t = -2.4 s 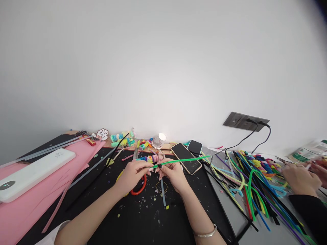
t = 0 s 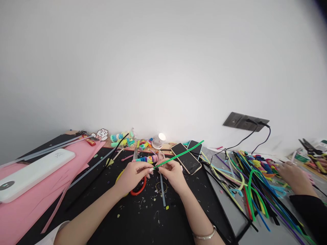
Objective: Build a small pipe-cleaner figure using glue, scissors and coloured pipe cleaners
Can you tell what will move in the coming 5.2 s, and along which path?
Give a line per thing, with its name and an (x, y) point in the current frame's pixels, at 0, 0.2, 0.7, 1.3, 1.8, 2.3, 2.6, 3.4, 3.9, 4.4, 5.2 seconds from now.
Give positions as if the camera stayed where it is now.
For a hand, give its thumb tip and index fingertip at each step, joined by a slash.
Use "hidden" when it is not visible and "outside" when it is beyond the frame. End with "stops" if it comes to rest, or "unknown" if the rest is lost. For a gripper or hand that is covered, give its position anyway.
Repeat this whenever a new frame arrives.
green pipe cleaner: (178, 156) (182, 160) (180, 158) (182, 160) (182, 160) (182, 160) (181, 159) (179, 157) (175, 155) (171, 157) (170, 159)
left hand: (151, 168)/(154, 170) (152, 170)/(154, 170) (150, 169)/(152, 173) (150, 169)/(153, 173) (150, 168)/(152, 171) (150, 169)/(152, 172) (150, 169)/(152, 172) (153, 172)/(155, 170) (155, 172)/(152, 175) (156, 174)/(154, 176) (156, 170)/(151, 174)
right hand: (156, 168)/(157, 165) (158, 166)/(159, 166) (157, 167)/(158, 164) (158, 164)/(160, 167) (158, 163)/(161, 166) (159, 163)/(161, 166) stops

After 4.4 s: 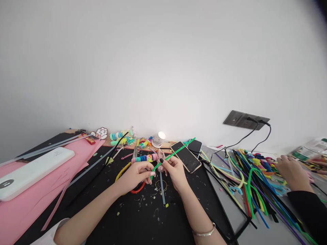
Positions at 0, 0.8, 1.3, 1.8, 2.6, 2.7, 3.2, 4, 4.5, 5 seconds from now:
green pipe cleaner: (171, 155) (170, 157) (176, 163) (176, 164) (176, 164) (176, 162) stops
left hand: (156, 173)/(154, 174) (155, 168)/(150, 172) (151, 161)/(146, 161) (151, 161)/(150, 159) (151, 164)/(150, 163) (150, 165)/(150, 165) (150, 167)/(153, 165) (147, 165)/(149, 168) (150, 162)/(149, 158) (150, 159)/(150, 163)

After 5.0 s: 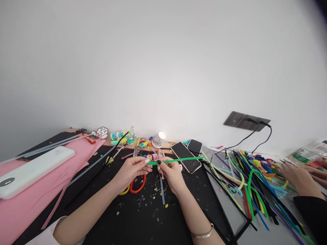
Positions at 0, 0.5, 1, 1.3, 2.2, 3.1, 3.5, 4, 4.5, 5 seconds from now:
green pipe cleaner: (175, 161) (174, 155) (175, 156) (177, 168) (177, 159) (160, 138) (154, 132) (147, 133) (150, 134) (157, 137)
pink hot glue gun: (160, 166) (160, 166) (160, 166) (160, 166) (160, 166) (162, 164) (165, 158) (168, 159) (175, 149) (166, 158)
left hand: (150, 159)/(150, 162) (154, 170)/(149, 166) (153, 165)/(150, 174) (150, 160)/(148, 167) (149, 166)/(153, 167) (143, 156)/(144, 156) (139, 153)/(140, 155) (142, 152)/(141, 157) (141, 152)/(141, 157) (139, 155)/(142, 157)
right hand: (158, 161)/(158, 161) (160, 160)/(159, 161) (160, 161)/(159, 161) (156, 165)/(157, 165) (160, 159)/(161, 162) (169, 170)/(166, 160) (172, 165)/(170, 153) (176, 165)/(172, 155) (175, 157)/(175, 150) (160, 165)/(158, 161)

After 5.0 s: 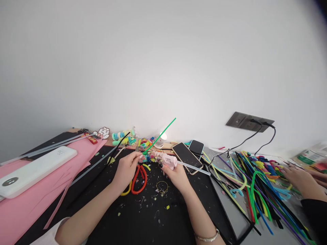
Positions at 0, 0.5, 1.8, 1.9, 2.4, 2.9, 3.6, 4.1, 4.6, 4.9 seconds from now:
green pipe cleaner: (159, 137) (160, 139) (159, 139) (158, 139) (157, 136) (155, 134) (163, 138) (180, 158) (180, 162) (181, 163)
pink hot glue gun: (168, 160) (168, 160) (170, 159) (170, 159) (171, 157) (170, 161) (168, 167) (167, 170) stops
left hand: (141, 156)/(144, 157) (141, 156)/(145, 158) (139, 155)/(143, 158) (139, 155)/(143, 158) (138, 154)/(142, 157) (138, 154)/(141, 157) (142, 156)/(145, 157) (150, 165)/(152, 172) (151, 162)/(151, 168) (152, 163)/(151, 169)
right hand: (162, 166)/(159, 162) (161, 165)/(160, 164) (164, 163)/(162, 162) (164, 163)/(163, 161) (170, 162)/(170, 158) (174, 169)/(175, 161) (171, 171)/(174, 154) (168, 158)/(168, 161) (164, 163)/(164, 162) (161, 168)/(162, 163)

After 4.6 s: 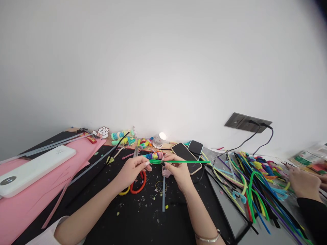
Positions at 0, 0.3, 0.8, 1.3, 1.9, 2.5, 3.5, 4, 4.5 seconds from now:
left hand: (150, 162)/(150, 167) (151, 163)/(151, 169) (152, 164)/(151, 170) (152, 165)/(152, 170) (152, 169)/(155, 163) stops
right hand: (163, 163)/(164, 161) (160, 168)/(161, 163) (160, 167)/(159, 163) (161, 166)/(160, 165) (160, 166)/(160, 166) stops

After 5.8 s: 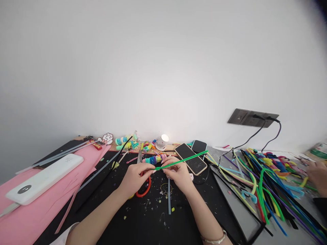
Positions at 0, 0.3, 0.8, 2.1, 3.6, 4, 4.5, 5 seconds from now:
green pipe cleaner: (180, 161) (180, 162) (181, 162) (181, 161) (179, 160) (179, 161) (179, 160) (176, 167)
left hand: (153, 169)/(156, 171) (153, 170)/(155, 168) (151, 168)/(154, 169) (152, 169)/(154, 170) (154, 167)/(153, 168) (154, 167)/(153, 166) (153, 162)/(154, 160) (155, 169)/(156, 166)
right hand: (163, 169)/(162, 168) (164, 168)/(163, 167) (165, 168)/(165, 167) (164, 169)/(164, 166) (169, 160)/(170, 164) (169, 160)/(169, 164) (168, 162)/(167, 161) (163, 168)/(162, 165)

